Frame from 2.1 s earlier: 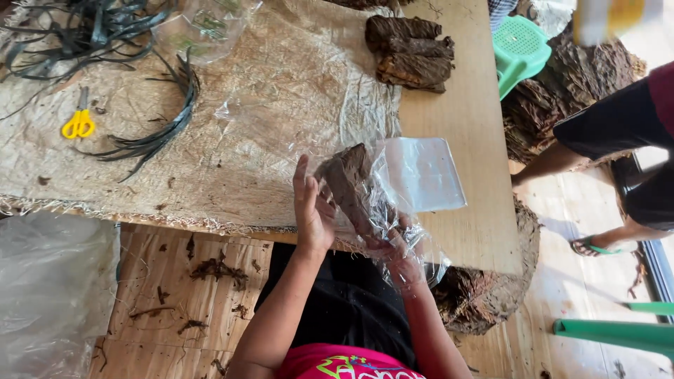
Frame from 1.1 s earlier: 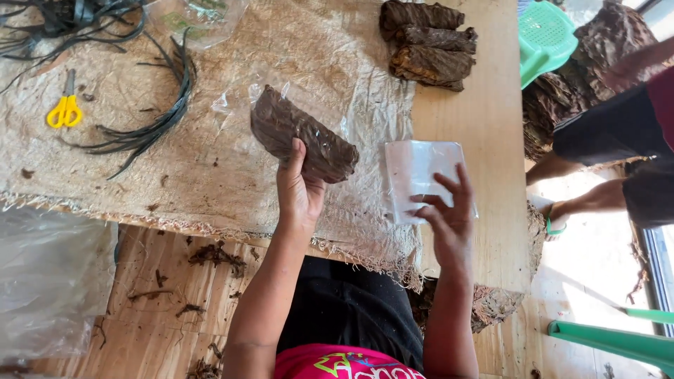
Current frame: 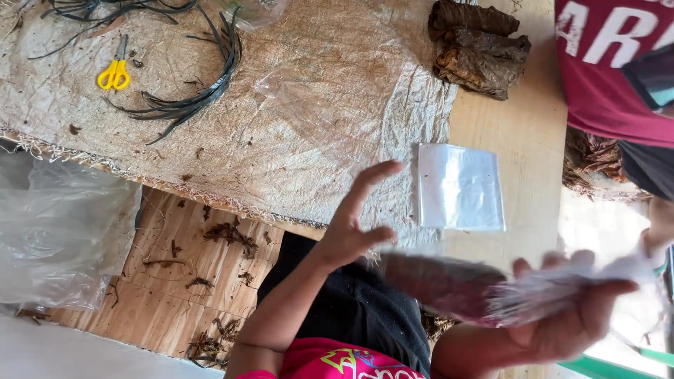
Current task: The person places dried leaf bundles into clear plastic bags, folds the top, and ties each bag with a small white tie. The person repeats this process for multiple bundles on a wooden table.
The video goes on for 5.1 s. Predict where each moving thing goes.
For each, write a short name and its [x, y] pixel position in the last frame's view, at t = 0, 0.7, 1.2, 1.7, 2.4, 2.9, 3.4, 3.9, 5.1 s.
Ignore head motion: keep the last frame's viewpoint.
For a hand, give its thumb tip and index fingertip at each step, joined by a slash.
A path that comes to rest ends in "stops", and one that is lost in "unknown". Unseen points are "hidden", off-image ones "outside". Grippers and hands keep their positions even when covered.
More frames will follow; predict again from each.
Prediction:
dried leaf bundle: [442, 286] [391, 268] [396, 273] [373, 283] [332, 291] [318, 305] [356, 310] [408, 289] [406, 279]
clear plastic bag: [484, 290] [392, 258] [396, 265] [373, 274] [336, 288] [326, 305] [408, 292] [415, 284] [408, 273]
left hand: [391, 233]/[398, 168] [408, 225]/[424, 217] [436, 266]/[439, 265] [421, 246]/[407, 272] [404, 278]/[383, 292] [384, 339]/[356, 330] [411, 308]/[406, 291] [399, 265]/[406, 266] [449, 255]/[445, 246]
right hand: [629, 284]/[638, 250] [416, 190]/[411, 190] [402, 203]/[409, 197] [424, 239]/[416, 232] [396, 247]/[390, 229] [414, 328]/[419, 328] [447, 283]/[448, 305] [457, 280]/[448, 269] [459, 256]/[455, 255]

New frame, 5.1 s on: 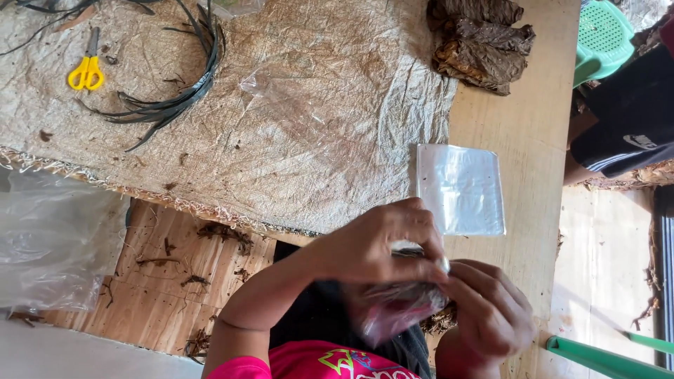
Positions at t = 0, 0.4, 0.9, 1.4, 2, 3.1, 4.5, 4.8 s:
dried leaf bundle: [395, 305] [392, 290] [380, 277] [362, 270] [356, 269] [373, 260] [387, 243] [398, 230]
clear plastic bag: [397, 299] [393, 287] [381, 275] [363, 270] [354, 269] [370, 259] [385, 242] [395, 231]
left hand: [440, 281]/[437, 270] [412, 232]/[414, 228] [411, 222]/[410, 219] [399, 224]/[399, 220] [402, 224]/[403, 225] [413, 209]/[414, 203] [386, 167]/[386, 158] [385, 148]/[382, 142]
right hand: [451, 281]/[447, 279] [429, 224]/[416, 221] [417, 219]/[418, 220] [402, 228]/[409, 224] [401, 227]/[411, 232] [423, 201]/[418, 205] [401, 239]/[411, 184] [411, 225]/[419, 185]

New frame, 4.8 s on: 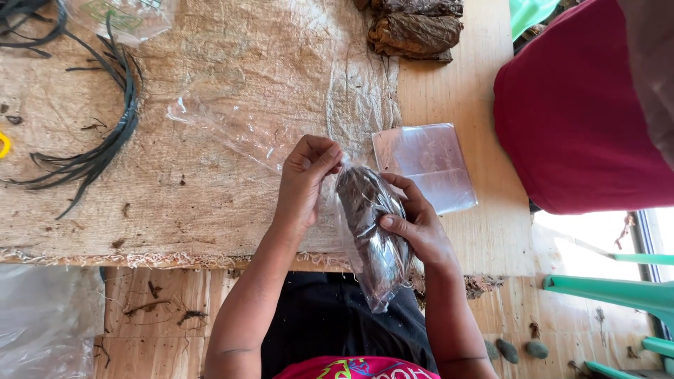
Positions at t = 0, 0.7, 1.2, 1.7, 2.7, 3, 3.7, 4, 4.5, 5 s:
dried leaf bundle: [372, 230] [360, 187] [350, 204] [373, 293] [347, 218] [351, 164] [390, 154] [398, 160] [412, 177] [395, 140]
clear plastic bag: [370, 232] [357, 188] [349, 204] [374, 289] [345, 218] [351, 164] [389, 156] [397, 161] [416, 179] [401, 140]
left hand: [338, 150]/[334, 144] [353, 177]/[329, 133] [327, 146]/[337, 145] [405, 233]/[413, 239] [292, 145]/[305, 142] [276, 118]/[283, 112] [323, 105]/[322, 104] [326, 113]/[326, 105] [370, 192]/[382, 133] [358, 145]/[352, 110]
right hand: [383, 222]/[384, 177] [360, 234]/[379, 172] [364, 265]/[364, 193] [414, 233]/[389, 211] [441, 256]/[382, 208] [406, 221]/[415, 171] [461, 162]/[453, 155] [481, 183]/[476, 170] [504, 187]/[492, 173] [436, 178]/[450, 149]

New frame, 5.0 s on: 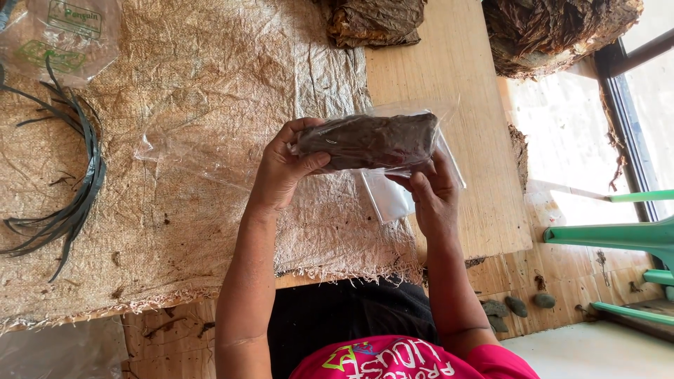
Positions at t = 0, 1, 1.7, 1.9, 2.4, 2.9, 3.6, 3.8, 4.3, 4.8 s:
dried leaf bundle: [369, 142] [376, 175] [362, 174] [367, 173] [360, 166] [370, 158] [361, 133] [367, 140] [352, 226] hidden
clear plastic bag: [374, 141] [374, 178] [362, 176] [365, 176] [361, 168] [374, 157] [365, 131] [372, 138] [358, 223] hidden
left hand: [330, 155]/[319, 119] [335, 172]/[318, 129] [302, 130]/[302, 129] [302, 131]/[299, 132] [281, 123]/[288, 127] [314, 139]/[318, 133] [312, 143]/[291, 106] [327, 159]/[305, 110] [348, 226]/[342, 191] outside
right hand: [415, 174]/[426, 140] [456, 170]/[435, 148] [392, 188]/[424, 138] [433, 164]/[423, 143] [412, 173]/[425, 139] [406, 179]/[435, 140] [416, 175]/[421, 145] [404, 182]/[419, 159] [454, 165]/[454, 159] [431, 170]/[429, 166]

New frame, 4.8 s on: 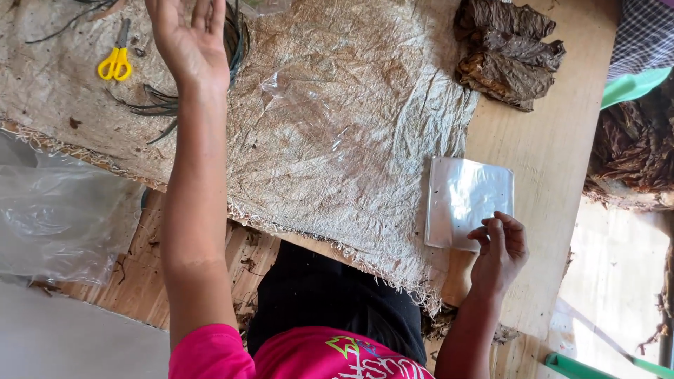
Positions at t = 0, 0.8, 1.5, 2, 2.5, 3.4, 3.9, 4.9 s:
clear plastic bag: [311, 121] [356, 106] [383, 118] [441, 167] [352, 97] [338, 86] stops
dried leaf bundle: [504, 78] hidden hidden hidden hidden [530, 84] [538, 138] [430, 152]
left hand: outside [400, 145]/[406, 124] [429, 197]/[447, 119] [413, 162]/[411, 156] [317, 72]/[343, 59] [487, 92]/[495, 67] [478, 144]/[474, 130] [437, 142]/[427, 107]
right hand: [495, 222]/[495, 217] [484, 213]/[478, 204] [441, 177]/[437, 173] [536, 198]/[521, 196] [494, 221]/[492, 217] [500, 236]/[499, 232] [539, 196]/[544, 153] [403, 180]/[432, 143]

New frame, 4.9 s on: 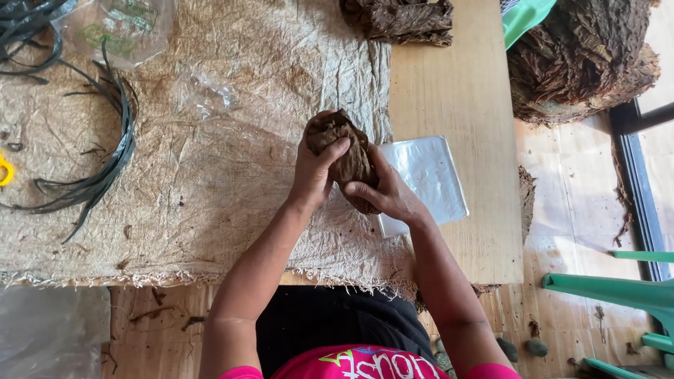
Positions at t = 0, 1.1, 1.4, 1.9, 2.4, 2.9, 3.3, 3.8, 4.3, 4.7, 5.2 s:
clear plastic bag: [237, 107] [237, 107] [274, 119] [311, 128] [337, 165] [323, 130] [326, 119] [330, 102] [332, 109] [316, 101] [327, 94]
dried leaf bundle: [345, 158] [417, 143] [410, 140] [397, 130] [376, 133] [409, 136] [394, 138] [369, 183] [363, 177] [363, 176] [352, 147]
left hand: [351, 143]/[332, 111] [347, 159]/[326, 147] [344, 144]/[344, 142] [365, 171]/[363, 167] [357, 169]/[350, 165] [329, 141]/[347, 143] [325, 147]/[331, 129] [319, 159]/[338, 124] [346, 173]/[381, 153] [343, 165]/[371, 139] [360, 181]/[389, 160]
right hand: [333, 191]/[352, 142] [412, 155]/[406, 135] [396, 160]/[396, 140] [364, 180]/[379, 151] [357, 173]/[361, 164] [386, 156]/[390, 147] [367, 164]/[374, 148] [373, 195]/[362, 160] [360, 188]/[352, 165] [366, 195]/[381, 135] [375, 167]/[372, 158]

